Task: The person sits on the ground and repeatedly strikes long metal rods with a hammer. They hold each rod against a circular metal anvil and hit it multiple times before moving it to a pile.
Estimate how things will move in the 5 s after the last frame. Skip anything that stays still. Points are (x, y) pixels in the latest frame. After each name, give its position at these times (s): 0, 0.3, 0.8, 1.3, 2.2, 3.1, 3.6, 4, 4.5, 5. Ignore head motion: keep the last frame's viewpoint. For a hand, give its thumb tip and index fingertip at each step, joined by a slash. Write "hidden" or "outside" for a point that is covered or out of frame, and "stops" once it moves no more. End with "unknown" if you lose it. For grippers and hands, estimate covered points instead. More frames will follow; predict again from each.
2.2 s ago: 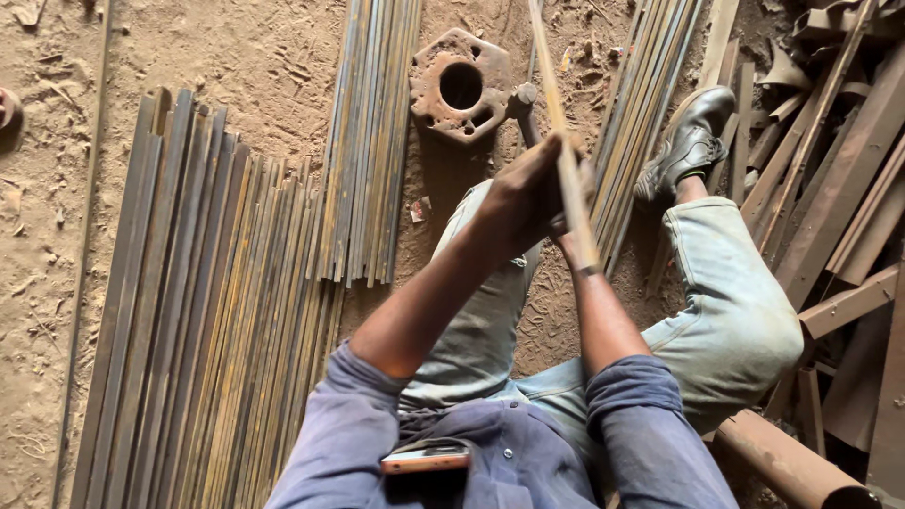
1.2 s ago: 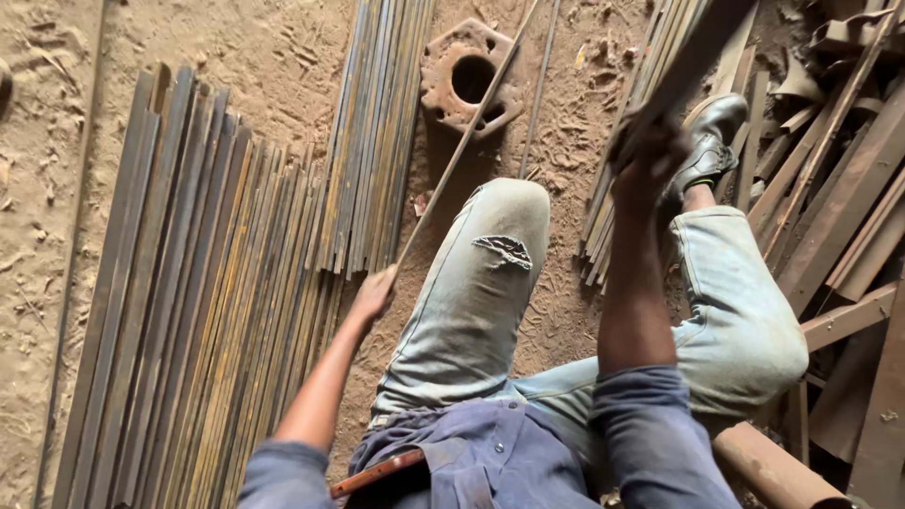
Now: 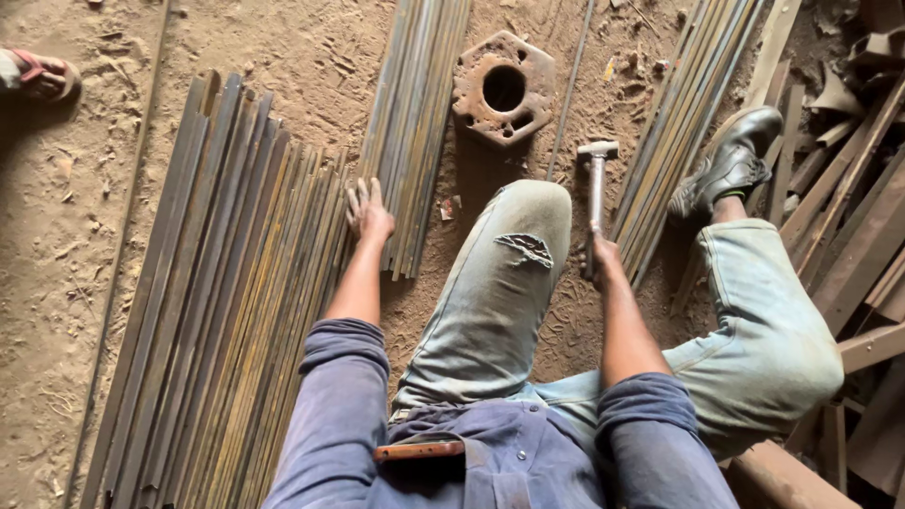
metal hammer: (597, 198) (594, 198) (589, 201) (588, 205) (588, 235) (674, 101) (586, 92) (590, 93) (561, 156) (550, 141)
long thin metal rod: (577, 64) (577, 64) (592, 114) (606, 98) (771, 18) (512, 102) (502, 131) (487, 155) (521, 160) (698, 95)
left hand: (381, 219)/(371, 176) (420, 146)/(405, 126) (554, 206)/(538, 201) (549, 208)/(541, 208) (674, 68)/(691, 123) (467, 197)/(465, 216) (452, 252)/(449, 260) (430, 294)/(430, 299) (467, 240)/(470, 258) (639, 131)/(683, 148)
right hand: (596, 223)/(583, 244) (593, 224)/(576, 245) (589, 226)/(568, 250) (588, 229)/(567, 252) (595, 225)/(575, 247) (636, 186)/(625, 189) (591, 158)/(588, 160) (591, 142)/(586, 151) (560, 212)/(578, 201) (572, 215)/(590, 196)

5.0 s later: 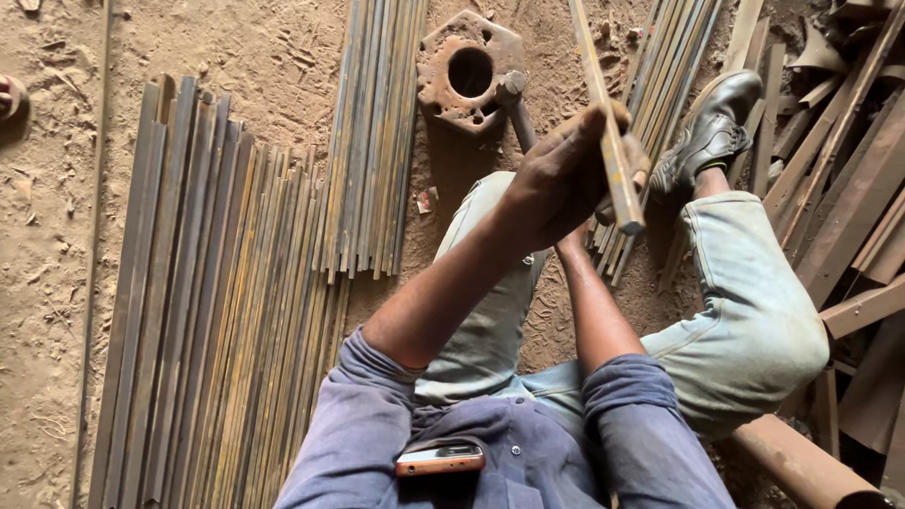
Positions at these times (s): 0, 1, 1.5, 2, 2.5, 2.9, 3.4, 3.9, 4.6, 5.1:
metal hammer: (522, 124) (597, 82) (535, 95) (524, 91) (555, 35) (556, 110) (555, 117) (541, 107) (533, 112) (535, 105)
long thin metal rod: (594, 78) (474, 100) (443, 167) (434, 175) (427, 177) (383, 142) (507, 57) (543, 69) (594, 56) (543, 80)
left hand: (584, 112)/(630, 127) (418, 214)/(419, 222) (379, 299)/(380, 298) (367, 316)/(368, 317) (366, 319)/(371, 338) (390, 255)/(387, 254) (437, 170)/(469, 189) (524, 121)/(559, 113) (588, 111)/(627, 152) (528, 145)/(567, 142)
right hand: (549, 198)/(566, 177) (600, 161)/(584, 175) (558, 147)/(551, 154) (550, 133)/(545, 142) (554, 76)/(544, 88) (563, 155)/(565, 168) (562, 170)/(573, 168) (553, 171)/(565, 168) (561, 185)/(565, 177) (560, 181)/(564, 177)

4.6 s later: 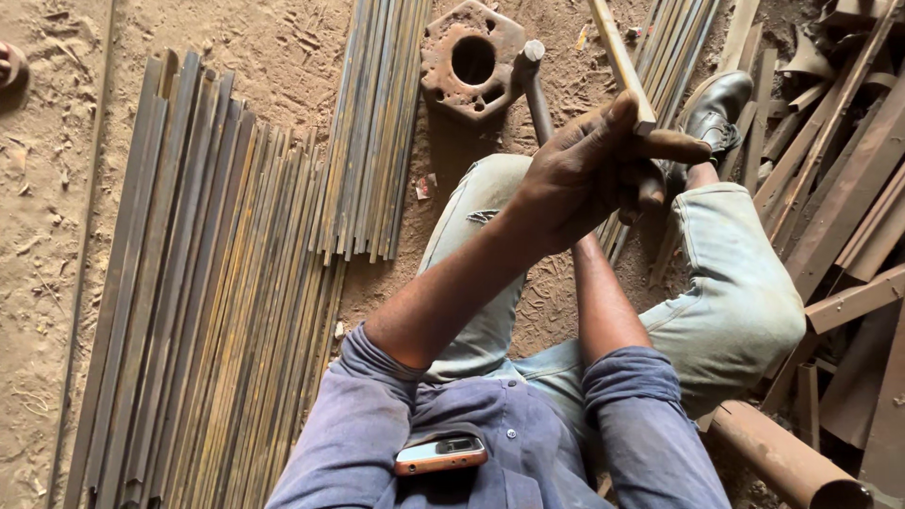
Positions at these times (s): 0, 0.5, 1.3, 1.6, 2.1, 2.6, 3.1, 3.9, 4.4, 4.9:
metal hammer: (539, 110) (541, 103) (533, 117) (553, 130) (538, 106) (538, 112) (556, 130) (534, 102) (554, 75) (542, 127)
long thin metal rod: (617, 49) (561, 73) (505, 51) (494, 66) (574, 69) (622, 38) (497, 83) (453, 157) (442, 171) (458, 100)
left hand: (608, 103)/(643, 144) (543, 137)/(581, 136) (472, 148)/(476, 160) (456, 167)/(462, 182) (571, 109)/(599, 128) (612, 53)/(639, 106) (500, 105)/(492, 122) (393, 263)/(397, 284) (374, 307)/(379, 328) (410, 220)/(414, 211)
right hand: (563, 183)/(567, 176) (563, 179)/(567, 175) (558, 166)/(563, 174) (568, 179)/(564, 190) (563, 181)/(566, 179) (555, 199)/(560, 201) (570, 185)/(563, 200) (563, 145)/(559, 163) (567, 123)/(558, 145) (553, 172)/(552, 186)

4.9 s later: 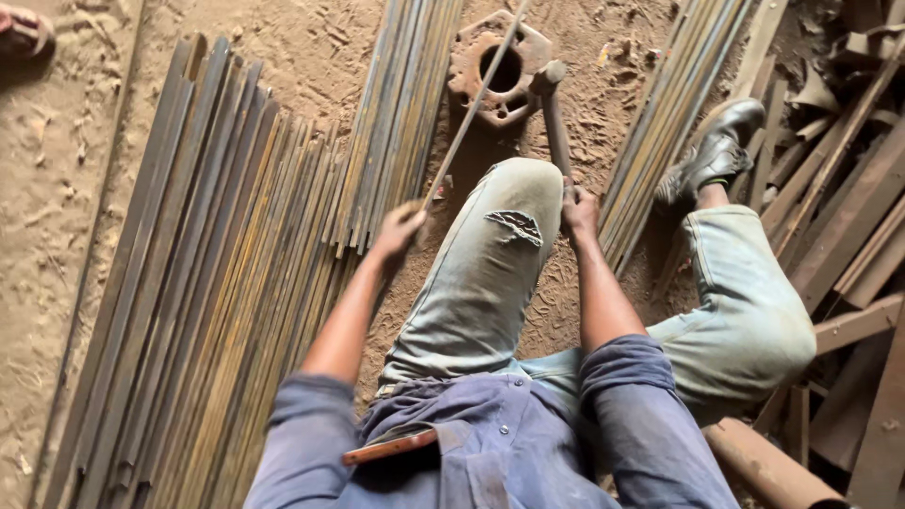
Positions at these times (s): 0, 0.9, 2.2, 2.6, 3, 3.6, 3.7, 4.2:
metal hammer: (556, 134) (558, 208) (558, 208) (538, 208) (545, 172) (599, 132) (621, 115) (567, 87)
long thin metal rod: (477, 102) (507, 116) (561, 133) (637, 72) (658, 46) (496, 96) (492, 110) (464, 161)
left hand: (421, 217)/(425, 208) (519, 72)/(521, 87) (534, 99)/(557, 107) (605, 51)/(647, 54) (629, 10)/(651, 63) (463, 163)/(459, 184) (446, 192)/(444, 204) (392, 296)/(390, 302)
right hand: (564, 179)/(561, 193) (489, 462)/(428, 442) (627, 211)/(594, 206) (544, 227)/(570, 213) (543, 211)/(547, 215) (593, 171)/(585, 179) (605, 155)/(603, 158) (568, 126)/(569, 118)

